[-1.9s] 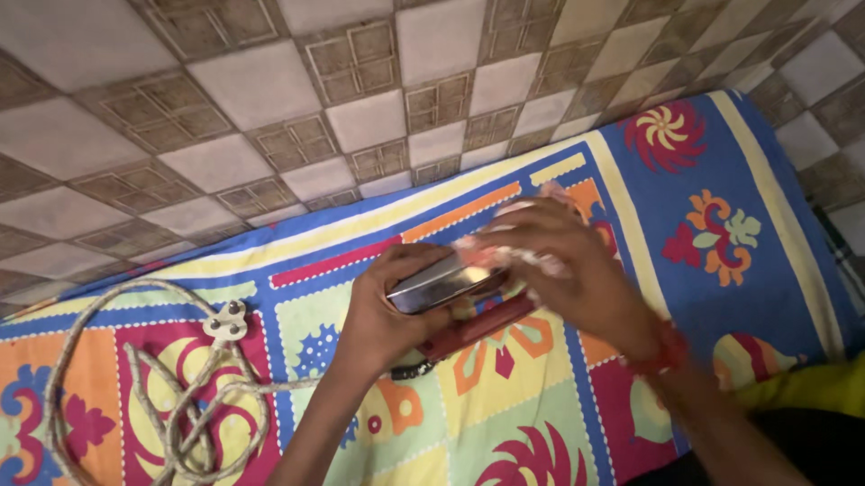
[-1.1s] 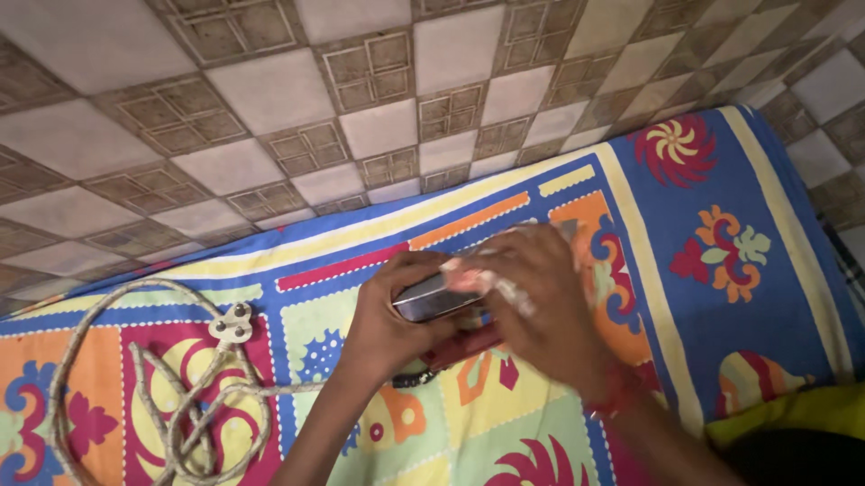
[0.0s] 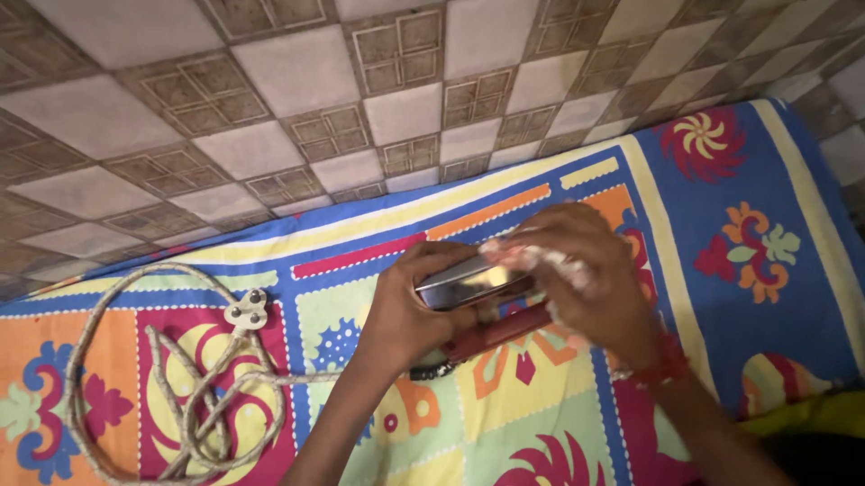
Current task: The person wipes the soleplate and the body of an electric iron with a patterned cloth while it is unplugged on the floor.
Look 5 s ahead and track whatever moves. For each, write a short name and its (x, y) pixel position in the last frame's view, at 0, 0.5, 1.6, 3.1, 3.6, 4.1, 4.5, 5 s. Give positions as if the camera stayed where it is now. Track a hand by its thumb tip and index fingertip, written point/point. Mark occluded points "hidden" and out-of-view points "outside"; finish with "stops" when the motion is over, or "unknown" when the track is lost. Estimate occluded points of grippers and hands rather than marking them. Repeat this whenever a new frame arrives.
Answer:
electric iron with maroon handle and cord: (484, 297) (470, 304) (489, 297) (474, 305) (472, 302) (458, 310) stops
white and orange patterned cloth: (554, 265) (523, 283) (606, 294) (530, 286) (538, 289) (504, 296) (504, 297) (515, 295)
left hand: (480, 318)/(475, 258) (484, 316)/(480, 266) (459, 326)/(471, 261) (465, 327)/(471, 264) (461, 325)/(470, 265) (482, 320)/(476, 270) stops
right hand: (524, 260)/(498, 243) (502, 284)/(474, 259) (579, 269)/(557, 251) (506, 296)/(484, 268) (509, 292)/(489, 263) (490, 304)/(462, 284) (487, 304)/(455, 277) (480, 299)/(458, 275)

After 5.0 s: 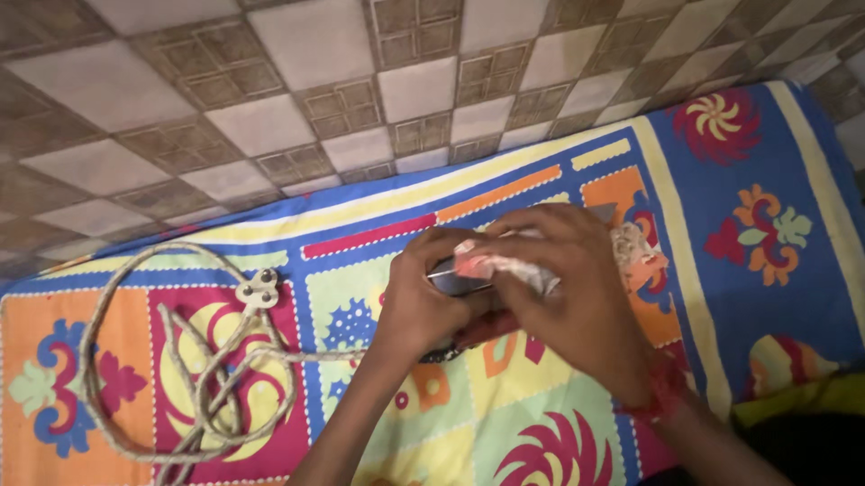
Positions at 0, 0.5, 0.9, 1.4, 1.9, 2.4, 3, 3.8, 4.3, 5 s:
electric iron with maroon handle and cord: (468, 286) (473, 291) (471, 292) (565, 214) (476, 294) (481, 287) (486, 275) (499, 270) (497, 275) (503, 271)
white and orange patterned cloth: (530, 273) (606, 262) (612, 259) (600, 263) (623, 259) (554, 275) (562, 273) (573, 279) (567, 284) (582, 289)
left hand: (490, 299)/(482, 248) (495, 286)/(484, 247) (492, 289)/(482, 244) (499, 289)/(487, 242) (498, 301)/(494, 250) (497, 300)/(492, 250) (467, 296)/(473, 236) (473, 300)/(470, 235) stops
right hand: (493, 278)/(472, 253) (485, 289)/(456, 269) (490, 285)/(462, 268) (482, 299)/(450, 281) (505, 282)/(476, 262) (515, 272)/(488, 245) (540, 252)/(519, 227) (545, 243)/(527, 219) (536, 252)/(514, 227) (559, 241)/(539, 218)

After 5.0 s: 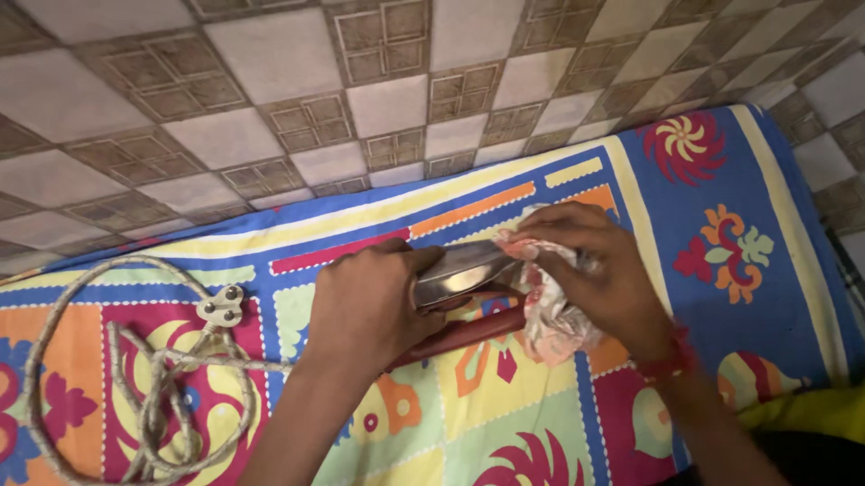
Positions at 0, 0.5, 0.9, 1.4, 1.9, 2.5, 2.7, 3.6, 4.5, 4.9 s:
electric iron with maroon handle and cord: (476, 288) (480, 286) (507, 287) (486, 296) (474, 329) (463, 289) (444, 288) (416, 298) (423, 318) (436, 324)
white and orange patterned cloth: (551, 305) (557, 301) (630, 317) (616, 313) (525, 332) (539, 331) (529, 331) (518, 333) (536, 310) (556, 356)
left hand: (447, 318)/(443, 254) (447, 318)/(443, 252) (475, 321)/(470, 242) (487, 317)/(478, 229) (487, 342)/(482, 264) (472, 315)/(456, 247) (457, 307)/(444, 250) (325, 362)/(377, 221) (363, 228)/(370, 256) (384, 257)/(391, 270)
right hand: (530, 258)/(509, 234) (530, 247)/(515, 228) (624, 228)/(600, 192) (618, 287)/(631, 225) (497, 287)/(484, 251) (527, 243)/(501, 236) (516, 245)/(493, 236) (504, 249)/(482, 247) (554, 231)/(540, 211) (524, 301)/(507, 278)

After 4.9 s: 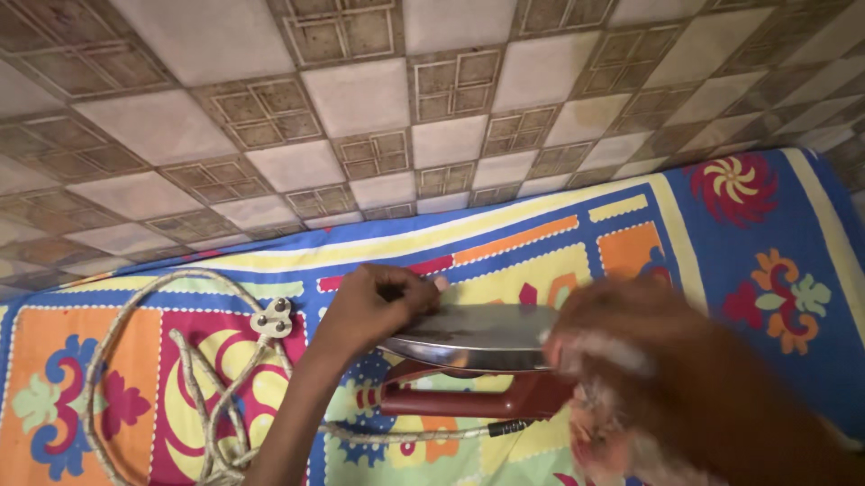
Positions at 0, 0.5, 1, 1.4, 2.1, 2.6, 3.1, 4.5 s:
electric iron with maroon handle and cord: (473, 356) (500, 341) (494, 341) (500, 339) (464, 375) (467, 377) (471, 360) (518, 328)
white and orange patterned cloth: (601, 405) (609, 386) (595, 363) (609, 372) (589, 326) (600, 326) (613, 326) (605, 358)
left hand: (426, 285)/(431, 298) (444, 268)/(437, 308) (417, 252)/(440, 272) (413, 250)/(443, 270) (445, 263)/(464, 265) (451, 267)/(469, 271) (449, 266)/(468, 272) (453, 269)/(461, 273)
right hand: (569, 345)/(553, 320) (582, 297)/(574, 269) (542, 327)/(526, 301) (558, 318)/(543, 294) (480, 368)/(452, 325) (482, 365)/(473, 311) (505, 350)/(494, 309) (635, 281)/(613, 257)

